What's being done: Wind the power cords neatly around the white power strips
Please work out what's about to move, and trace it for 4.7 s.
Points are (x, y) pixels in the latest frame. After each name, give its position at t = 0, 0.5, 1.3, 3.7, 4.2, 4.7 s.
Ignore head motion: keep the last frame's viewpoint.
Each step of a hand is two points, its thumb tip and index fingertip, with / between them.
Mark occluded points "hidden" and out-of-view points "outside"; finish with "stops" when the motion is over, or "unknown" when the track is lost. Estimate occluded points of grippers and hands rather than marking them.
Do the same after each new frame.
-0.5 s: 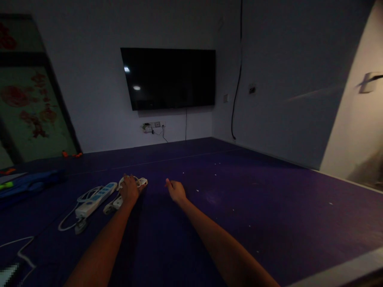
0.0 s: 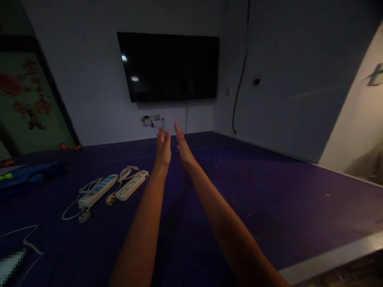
left hand: (165, 132)/(160, 127) (169, 137)/(166, 122) (184, 165)/(189, 148) (185, 134)/(181, 143) (178, 132)/(180, 117) unknown
right hand: (180, 131)/(173, 125) (154, 140)/(143, 127) (164, 184)/(147, 175) (157, 149)/(141, 150) unknown

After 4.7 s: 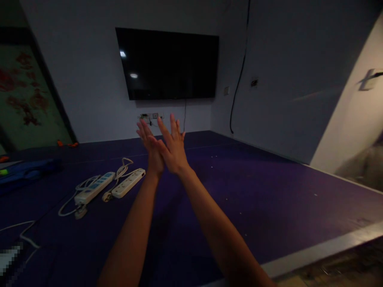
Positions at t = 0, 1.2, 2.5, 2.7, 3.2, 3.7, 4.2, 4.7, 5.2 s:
white power strip with cord: (129, 183) (130, 183) (170, 195) (172, 199) (179, 211) (174, 219) (171, 220) (170, 221) (168, 220)
right hand: (155, 143)/(157, 124) (202, 174)/(204, 184) (193, 183)/(195, 187) (189, 184)/(191, 184) (184, 187)/(187, 190) (186, 181)/(193, 189) (181, 162)/(184, 165) (186, 145)/(186, 151) (188, 137)/(187, 146)

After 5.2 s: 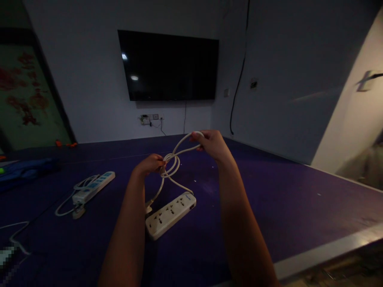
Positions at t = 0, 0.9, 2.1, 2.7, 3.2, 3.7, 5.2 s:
white power strip with cord: (171, 214) (160, 212) stops
left hand: (168, 164)/(166, 167) (151, 155)/(151, 157) (163, 158)/(165, 157) (162, 157)/(163, 157) (162, 158)/(163, 156) (167, 151)/(166, 157) (172, 158)/(169, 157)
right hand: (191, 132)/(190, 141) (173, 157)/(173, 148) (165, 163)/(175, 160) (168, 156)/(170, 148) (170, 159)/(165, 152) (170, 162)/(167, 149) (163, 161)/(169, 161)

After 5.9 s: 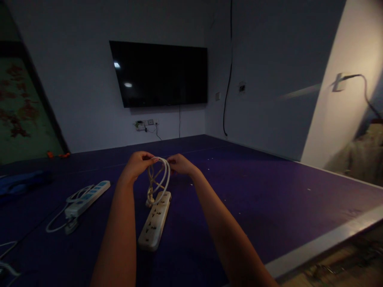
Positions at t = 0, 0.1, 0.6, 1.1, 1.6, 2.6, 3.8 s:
left hand: (161, 160)/(156, 160) (160, 160)/(156, 160) (161, 160)/(154, 161) (160, 163)/(158, 158) (156, 158)/(154, 159) (151, 183)/(152, 183) (155, 148)/(159, 134)
right hand: (167, 167)/(162, 170) (167, 167)/(162, 170) (169, 166)/(167, 172) (170, 169)/(170, 175) (168, 151)/(164, 161) (165, 159)/(166, 155) (162, 153)/(164, 159)

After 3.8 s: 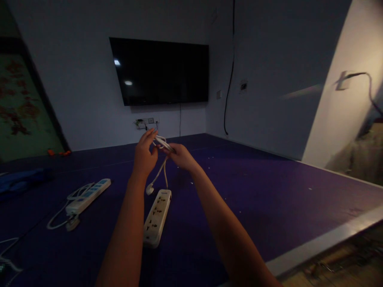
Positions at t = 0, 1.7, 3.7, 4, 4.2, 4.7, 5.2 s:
white power strip with cord: (157, 217) (157, 217) (156, 217) (156, 217) (155, 219) (152, 190) (152, 148)
left hand: (156, 146)/(160, 131) (142, 144)/(142, 143) (165, 170)/(161, 167) (159, 166)/(155, 162) (155, 162)/(151, 159) (157, 175)/(153, 159) (154, 162)/(150, 146)
right hand: (163, 152)/(165, 157) (187, 151)/(206, 153) (222, 161)/(232, 154) (184, 179)/(172, 170) (172, 202)/(155, 201) (169, 186)/(158, 173) (169, 154)/(171, 124)

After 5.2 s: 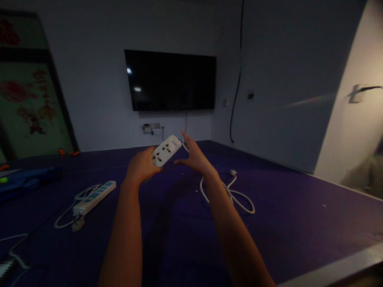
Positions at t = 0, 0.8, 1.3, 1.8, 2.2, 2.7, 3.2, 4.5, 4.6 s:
white power strip with cord: (162, 155) (150, 156) (157, 149) (156, 162) (159, 172) (166, 179) (173, 184) (175, 153) (176, 152)
left hand: (161, 168)/(159, 152) (156, 163)/(148, 151) (162, 158)/(152, 143) (154, 167)/(160, 154) (155, 175)/(164, 168) (156, 186)/(168, 175) (159, 190)/(173, 177) (174, 161)/(173, 147) (176, 160)/(174, 146)
right hand: (176, 161)/(180, 132) (190, 150)/(187, 145) (172, 171)/(169, 156) (172, 169)/(170, 167) (172, 174)/(173, 168) (176, 180)/(172, 167) (178, 178)/(170, 172) (185, 150)/(182, 152) (185, 150)/(183, 153)

